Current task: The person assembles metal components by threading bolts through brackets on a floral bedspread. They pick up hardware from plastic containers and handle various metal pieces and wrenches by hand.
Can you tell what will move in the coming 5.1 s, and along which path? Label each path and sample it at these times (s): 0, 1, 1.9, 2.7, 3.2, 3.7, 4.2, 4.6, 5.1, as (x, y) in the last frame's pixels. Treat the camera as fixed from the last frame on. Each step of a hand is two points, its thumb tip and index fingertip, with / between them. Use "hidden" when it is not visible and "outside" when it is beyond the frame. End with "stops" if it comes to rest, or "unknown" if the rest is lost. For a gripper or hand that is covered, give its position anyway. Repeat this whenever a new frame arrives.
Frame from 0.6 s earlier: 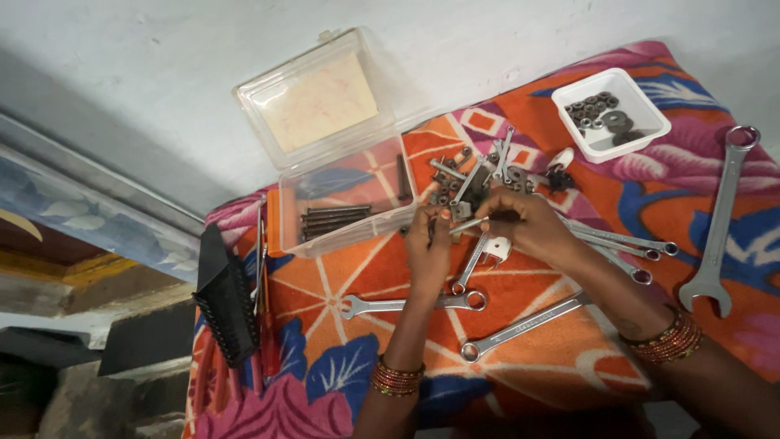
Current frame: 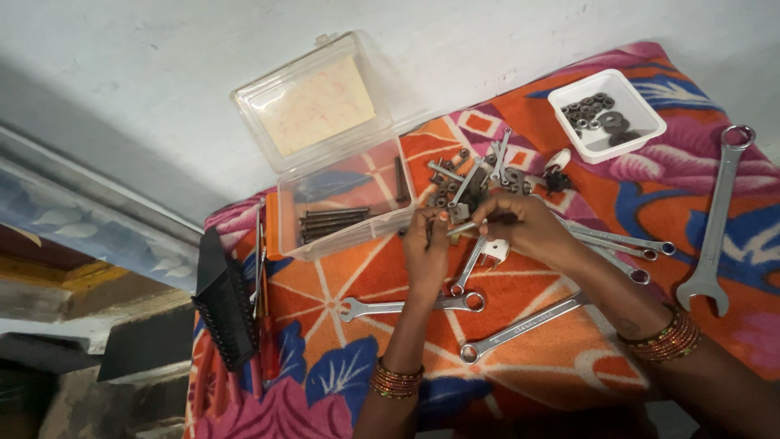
small metal nut: (480, 222) (481, 220) (480, 221) (488, 215) (629, 94) hidden hidden hidden hidden
right hand: (480, 229)/(473, 217) (481, 224)/(474, 215) (482, 216)/(477, 219) (491, 215)/(488, 206) (614, 98)/(622, 91) (607, 116)/(620, 107) (586, 118)/(587, 115) (566, 220)/(557, 212) (516, 215)/(509, 202)

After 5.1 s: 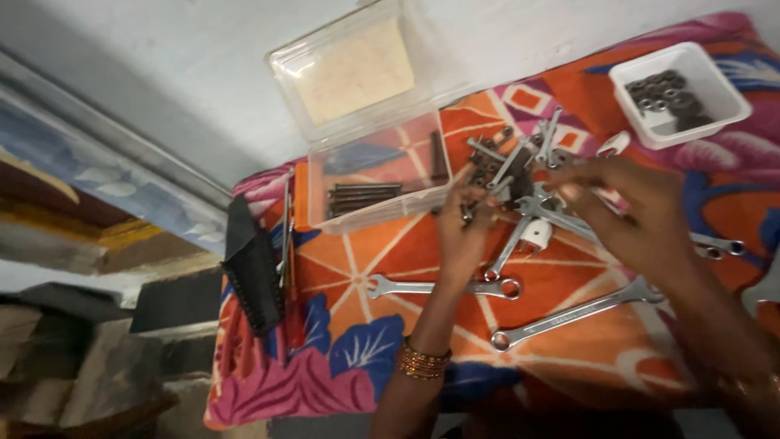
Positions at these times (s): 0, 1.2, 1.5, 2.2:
silver bolt: (506, 205) (507, 205) (526, 206) (521, 217)
right hand: (564, 195)/(557, 181) (521, 222)/(519, 212) (515, 223)/(518, 188) (525, 211)/(512, 208)

